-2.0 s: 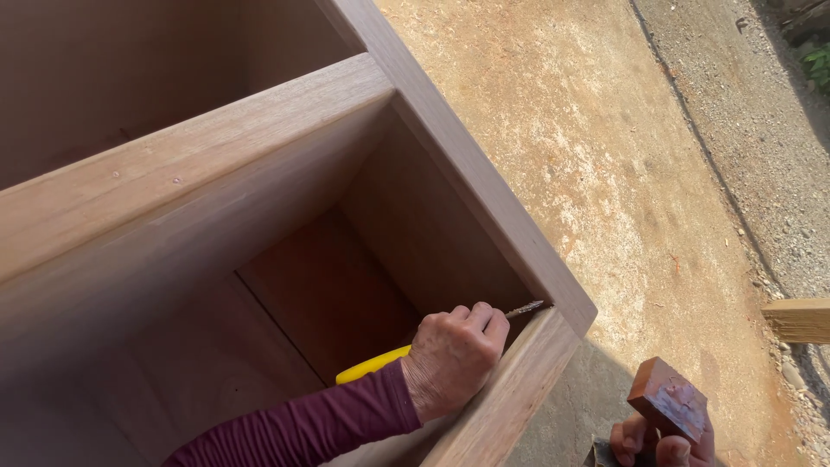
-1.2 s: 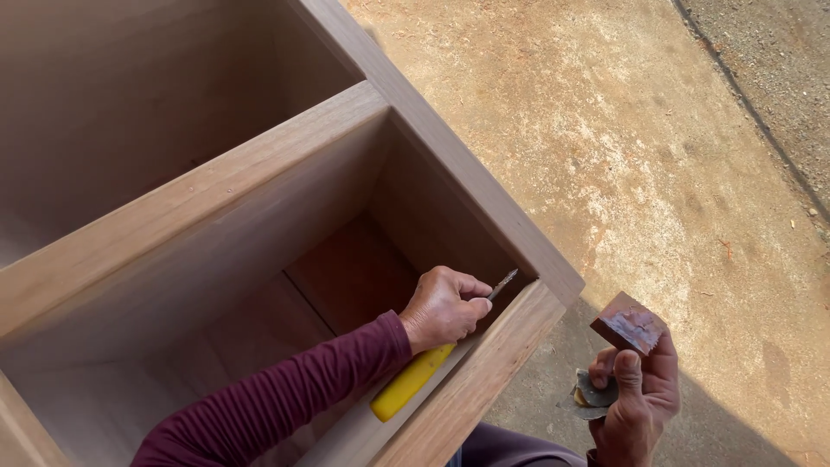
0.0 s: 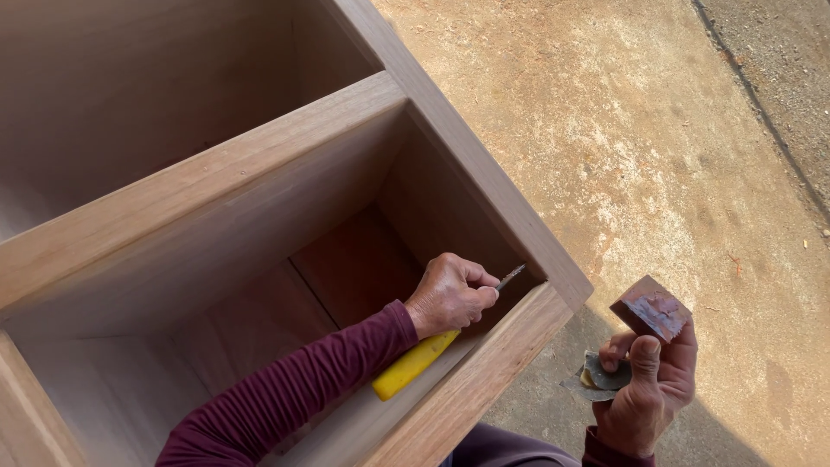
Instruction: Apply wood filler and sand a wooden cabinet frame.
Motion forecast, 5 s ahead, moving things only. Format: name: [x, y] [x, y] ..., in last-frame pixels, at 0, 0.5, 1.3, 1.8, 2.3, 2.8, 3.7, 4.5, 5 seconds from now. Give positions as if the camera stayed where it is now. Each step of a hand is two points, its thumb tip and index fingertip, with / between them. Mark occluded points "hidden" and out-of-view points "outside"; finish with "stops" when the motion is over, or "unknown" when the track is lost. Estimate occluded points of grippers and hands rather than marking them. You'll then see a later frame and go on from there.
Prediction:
yellow-handled chisel: [447, 336] [442, 327] [426, 320] [433, 278] [439, 295] [432, 289] [470, 259] [216, 170] [144, 358]
small wood block with filler and sandpaper scraps: [651, 311] [653, 310] [640, 298] [640, 297] [661, 320] [680, 340] [654, 321] hidden hidden
left hand: [493, 291]/[497, 291] [484, 283]/[488, 282] [470, 278]/[475, 276] [448, 288]/[455, 268] [462, 300]/[473, 289] [453, 282]/[462, 274] [499, 258]/[510, 241] [280, 130]/[284, 100] [234, 269]/[233, 233]
right hand: [651, 335]/[667, 301] [652, 335]/[667, 302] [640, 325]/[657, 293] [637, 323]/[654, 295] unknown

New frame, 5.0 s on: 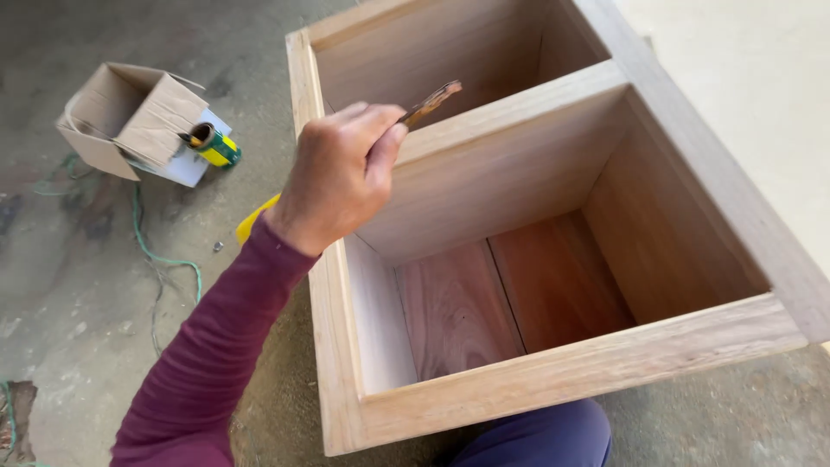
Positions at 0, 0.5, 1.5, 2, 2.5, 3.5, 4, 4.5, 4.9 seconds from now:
yellow-handled chisel: [357, 156] [409, 334] outside outside outside outside outside outside outside
left hand: [397, 127]/[402, 112] [423, 314]/[423, 287] outside/[595, 445] outside outside outside outside outside outside

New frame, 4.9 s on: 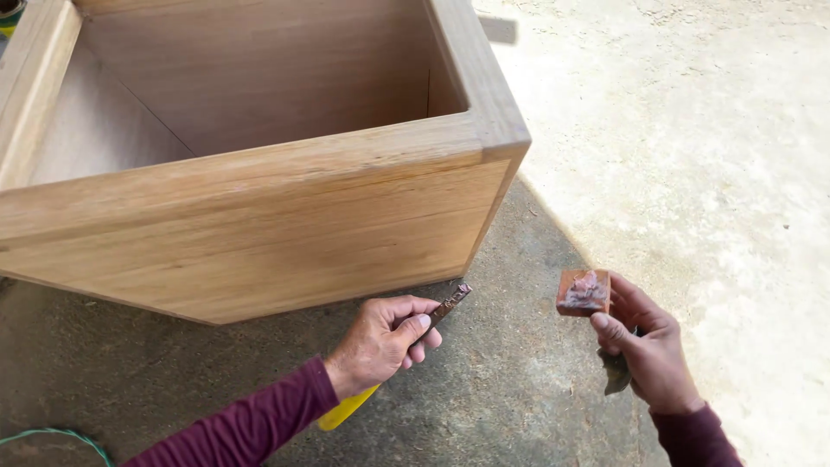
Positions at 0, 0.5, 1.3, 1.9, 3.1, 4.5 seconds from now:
yellow-handled chisel: [396, 357] [432, 355] [418, 314] [419, 311] [413, 310] [466, 399]
small wood block with filler and sandpaper scraps: [584, 293] [580, 343] [564, 351] [553, 356] [550, 359] [538, 372]
left hand: [424, 319]/[442, 311] [467, 352]/[480, 333] [451, 311]/[469, 291] [451, 307]/[467, 288] [450, 306]/[462, 290] [516, 393]/[510, 386]
right hand: [596, 316]/[600, 273] [594, 366]/[585, 323] [579, 372]/[571, 333] [567, 378]/[557, 338] [566, 382]/[557, 341] [540, 400]/[548, 349]

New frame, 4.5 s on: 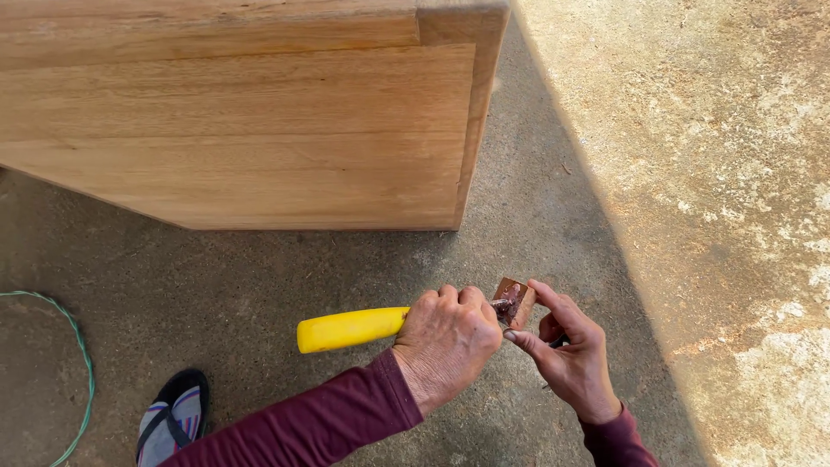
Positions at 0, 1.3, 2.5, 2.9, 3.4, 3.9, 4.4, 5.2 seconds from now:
yellow-handled chisel: [405, 320] [428, 264] [484, 277] [484, 283] [493, 297] [489, 294] [485, 289] [486, 285]
small wood block with filler and sandpaper scraps: [512, 306] [637, 406] [624, 419] [620, 412] [615, 410] stops
left hand: [469, 324]/[464, 315] [454, 260]/[475, 230] [491, 257]/[491, 253] [490, 262]/[491, 262] [498, 267]/[499, 268] [491, 260]/[493, 267] stops
right hand: [509, 339]/[531, 281] [639, 433]/[664, 391] [624, 445]/[639, 401] [625, 436]/[642, 393] stops

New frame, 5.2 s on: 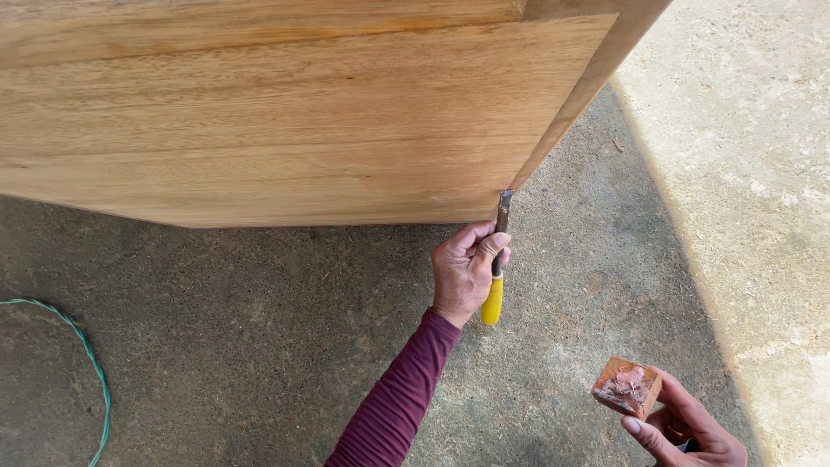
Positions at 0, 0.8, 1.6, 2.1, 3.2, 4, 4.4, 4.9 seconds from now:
yellow-handled chisel: [498, 259] [467, 283] [504, 290] [503, 278] [537, 373] [510, 371] [503, 374] [459, 391]
small wood block with filler and sandpaper scraps: [626, 388] [606, 361] [625, 362] [621, 363] [613, 335] [587, 322] [581, 322] [590, 322]
left hand: [505, 236]/[506, 233] [490, 266]/[482, 243] [530, 218]/[528, 234] [534, 210]/[534, 219] [565, 376]/[583, 342] [521, 378]/[536, 345] [513, 383]/[530, 347] [493, 380]/[512, 340]
right hand: [632, 417]/[652, 370] [612, 395]/[633, 348] [630, 391]/[651, 347] [627, 393]/[648, 350] [594, 371]/[642, 336] [567, 356]/[612, 322] [564, 355]/[611, 321] [580, 355]/[622, 316]

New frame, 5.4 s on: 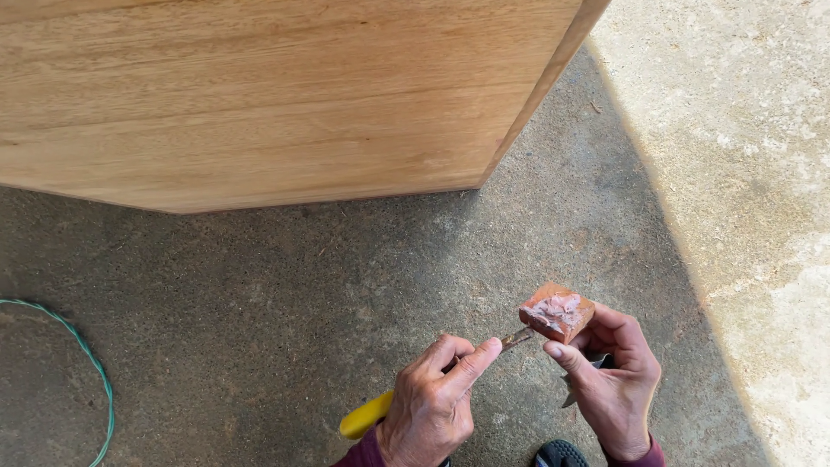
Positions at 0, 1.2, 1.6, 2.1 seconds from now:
yellow-handled chisel: [437, 380] [375, 333] stops
small wood block with filler and sandpaper scraps: [556, 313] [532, 330] [525, 333] [520, 334]
left hand: [470, 374]/[494, 338] [450, 347]/[449, 337] [453, 350]/[460, 327] [455, 355]/[458, 335]
right hand: [548, 344]/[580, 307] [525, 369]/[559, 315] [519, 372]/[546, 319] [513, 372]/[538, 318]

